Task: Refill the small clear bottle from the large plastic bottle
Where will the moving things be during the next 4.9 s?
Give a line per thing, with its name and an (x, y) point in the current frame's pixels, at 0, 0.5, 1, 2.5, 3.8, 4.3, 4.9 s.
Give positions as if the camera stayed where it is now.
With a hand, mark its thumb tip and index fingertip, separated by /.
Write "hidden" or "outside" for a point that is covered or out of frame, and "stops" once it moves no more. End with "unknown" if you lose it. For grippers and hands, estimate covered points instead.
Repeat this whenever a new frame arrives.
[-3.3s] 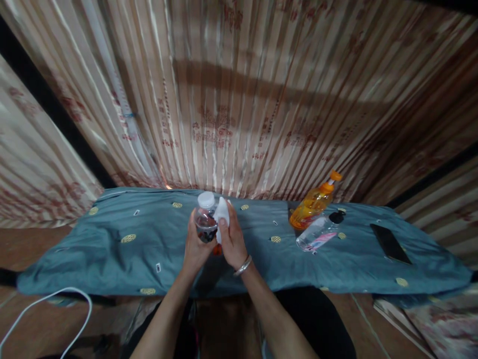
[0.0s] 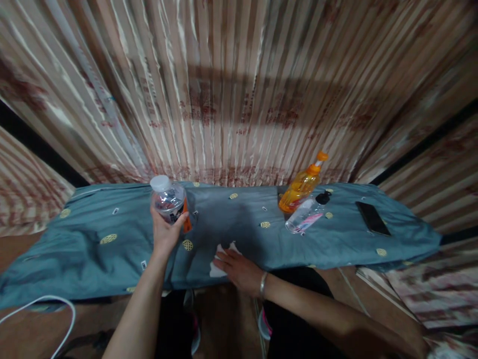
clear plastic bottle with white cap and orange label: (172, 205) (172, 205) (173, 205) (184, 203) stops
white tissue: (223, 259) (255, 208) (253, 258) (238, 233) (249, 233) stops
black smartphone: (373, 218) (373, 218) (373, 218) (373, 218) hidden hidden outside
left hand: (188, 211)/(158, 195) (188, 211)/(163, 197) (187, 211)/(167, 199) (198, 217)/(173, 199) (193, 253)/(192, 257) (211, 251)/(210, 246) (251, 349)/(252, 308)
right hand: (228, 272)/(214, 261) (253, 213)/(246, 206) (261, 268)/(244, 259) (240, 252)/(235, 232) unknown

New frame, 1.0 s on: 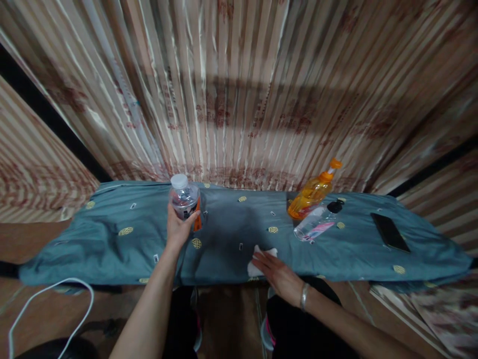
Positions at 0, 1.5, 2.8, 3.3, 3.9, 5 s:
clear plastic bottle with white cap and orange label: (186, 203) (196, 202) stops
white tissue: (260, 261) (246, 235) (258, 235) stops
black smartphone: (390, 231) (390, 231) hidden hidden outside (239, 234)
left hand: (199, 210)/(181, 197) (208, 216)/(186, 197) (203, 250)/(201, 255) (219, 250)/(218, 246) (257, 348)/(258, 310) (223, 225)/(234, 226)
right hand: (267, 272)/(250, 261) (247, 254)/(243, 234) unknown

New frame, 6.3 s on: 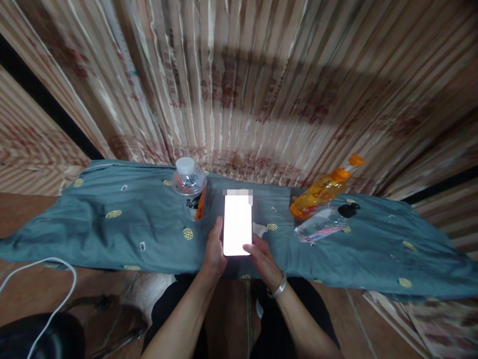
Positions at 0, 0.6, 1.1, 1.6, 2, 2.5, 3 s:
black smartphone: (238, 222) (239, 224) (240, 225) (244, 234) (248, 236) (258, 245) (246, 234)
left hand: (222, 216)/(234, 216) (224, 217)/(236, 217) (226, 217)/(236, 218) (231, 224)/(240, 227) (238, 231)/(243, 226) (248, 237)/(253, 233) (234, 227)/(243, 228)
right hand: (242, 243)/(235, 231) (248, 237)/(240, 233) (254, 230)/(245, 228) (265, 223)/(253, 226) (261, 227)/(254, 226) (259, 224)/(259, 218) (261, 233)/(253, 228)

